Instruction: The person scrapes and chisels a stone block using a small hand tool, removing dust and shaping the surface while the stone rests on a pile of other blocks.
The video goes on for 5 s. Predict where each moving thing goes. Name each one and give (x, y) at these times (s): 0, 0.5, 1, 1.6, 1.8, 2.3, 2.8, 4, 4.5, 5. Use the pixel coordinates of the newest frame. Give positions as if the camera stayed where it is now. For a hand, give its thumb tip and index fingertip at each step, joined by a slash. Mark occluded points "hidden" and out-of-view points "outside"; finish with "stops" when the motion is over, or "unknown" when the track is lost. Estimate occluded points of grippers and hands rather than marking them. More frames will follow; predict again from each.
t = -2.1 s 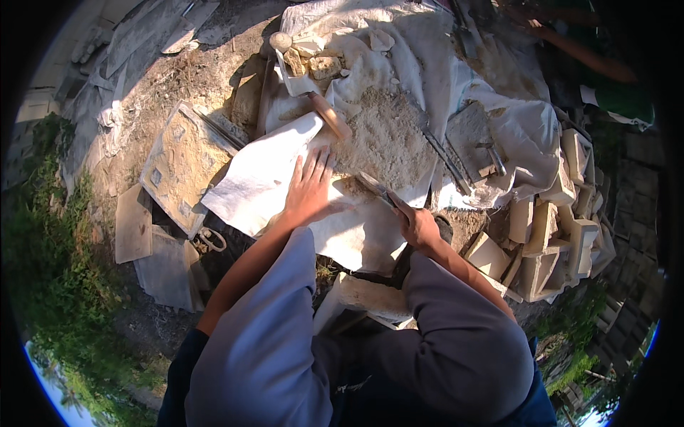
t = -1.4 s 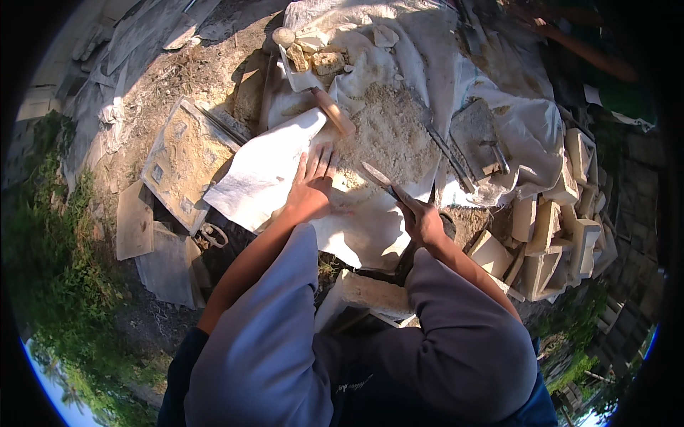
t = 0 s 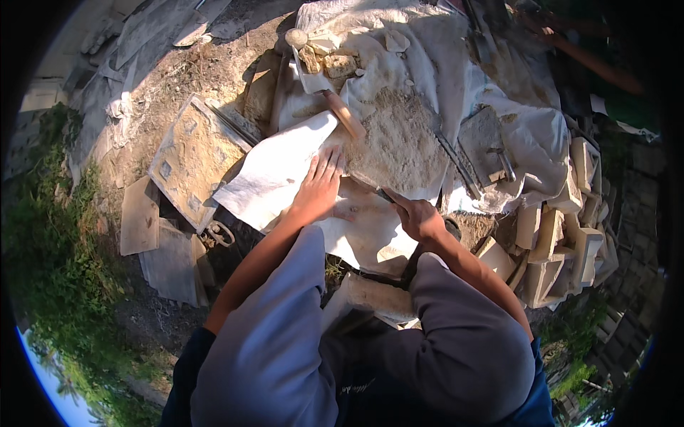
long-handled wire brush: (379, 191) (389, 190) (377, 176) (379, 188) (384, 182) (385, 196) (379, 193) (379, 176) (379, 170) (383, 164)
left hand: (336, 185)/(339, 156) (355, 187)/(338, 151) (357, 201)/(332, 151) (339, 188)/(327, 150) (357, 205)/(334, 151) (339, 185)/(332, 153) (341, 193)/(329, 152) (335, 183)/(327, 152) (330, 182)/(326, 160) (339, 184)/(332, 153)
right hand: (396, 208)/(387, 185) (401, 206)/(395, 186) (390, 198)/(385, 171) (391, 207)/(385, 184) (396, 207)/(390, 182) (402, 215)/(393, 194) (395, 211)/(388, 188) (394, 194)/(387, 172) (395, 191)/(386, 169) (398, 185)/(390, 161)

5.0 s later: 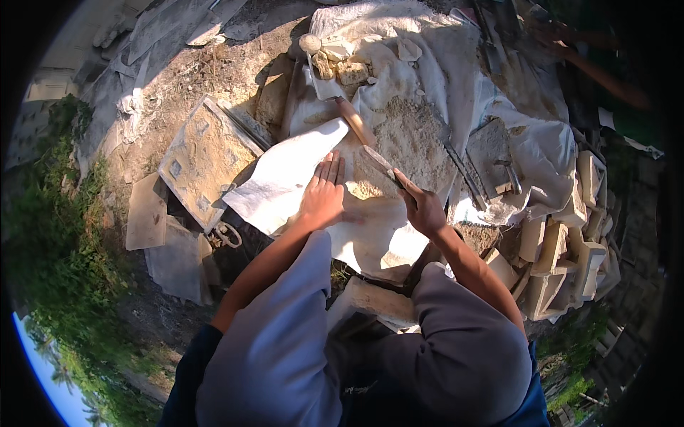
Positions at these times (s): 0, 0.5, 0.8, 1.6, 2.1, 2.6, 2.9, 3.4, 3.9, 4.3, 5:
long-handled wire brush: (390, 172) (383, 174) (388, 183) (391, 197) (402, 198) (425, 204) (434, 196) (429, 199) (418, 205) (437, 191) (429, 188)
left hand: (346, 190)/(339, 159) (342, 188)/(337, 167) (344, 190)/(337, 162) (339, 188)/(338, 161) (343, 191)/(333, 159) (360, 222)/(335, 157) (359, 220)/(334, 157) stops
right hand: (403, 193)/(397, 169) (400, 198)/(389, 176) (408, 202)/(398, 181) (407, 214)/(399, 194) (413, 217)/(409, 197) (431, 225)/(434, 210) (435, 220)/(438, 203) (432, 221)/(434, 201) (426, 227)/(426, 208) (439, 211)/(443, 194) (433, 210)/(435, 190)

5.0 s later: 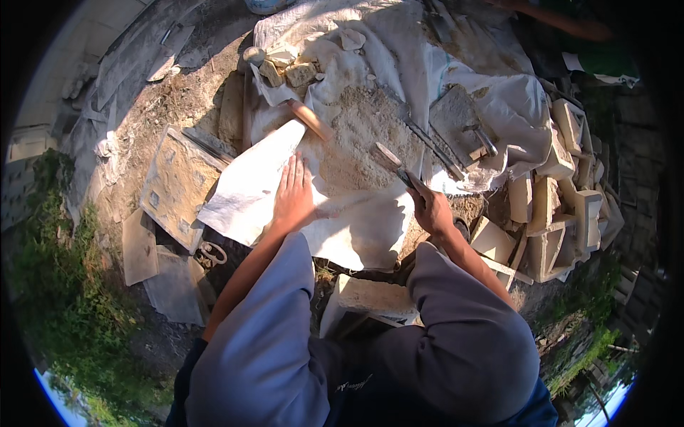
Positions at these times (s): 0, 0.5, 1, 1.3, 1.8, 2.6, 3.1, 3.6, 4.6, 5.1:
long-handled wire brush: (401, 171) (398, 176) (388, 176) (396, 160) (419, 170) (424, 165) (422, 160) (433, 153) (420, 169) (409, 162)
left hand: (335, 214)/(302, 160) (336, 212)/(304, 161) (333, 200)/(307, 160) (334, 206)/(306, 163) (340, 200)/(313, 159) (338, 214)/(305, 160) stops
right hand: (409, 191)/(408, 172) (408, 197)/(406, 178) (402, 194)/(397, 173) (402, 187)/(401, 164) (425, 190)/(426, 174) (429, 186)/(434, 165) (431, 181)/(429, 165) (434, 179)/(436, 161) (427, 188)/(427, 172) (424, 183)/(422, 167)

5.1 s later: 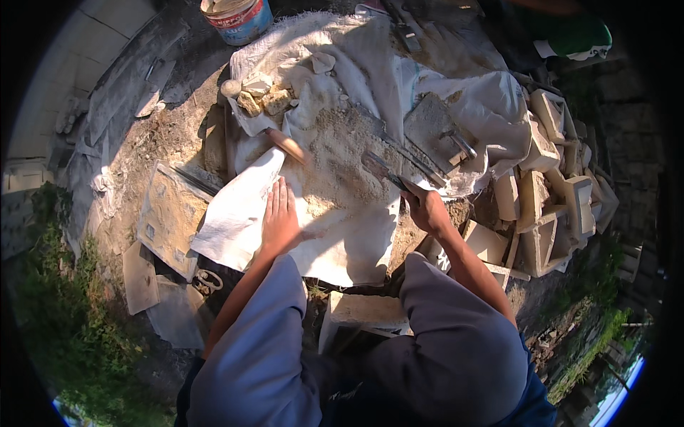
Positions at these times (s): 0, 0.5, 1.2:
long-handled wire brush: (390, 175) (416, 168) (404, 165)
right hand: (407, 194)/(403, 179) (417, 196)/(418, 180) (411, 194)/(410, 175)

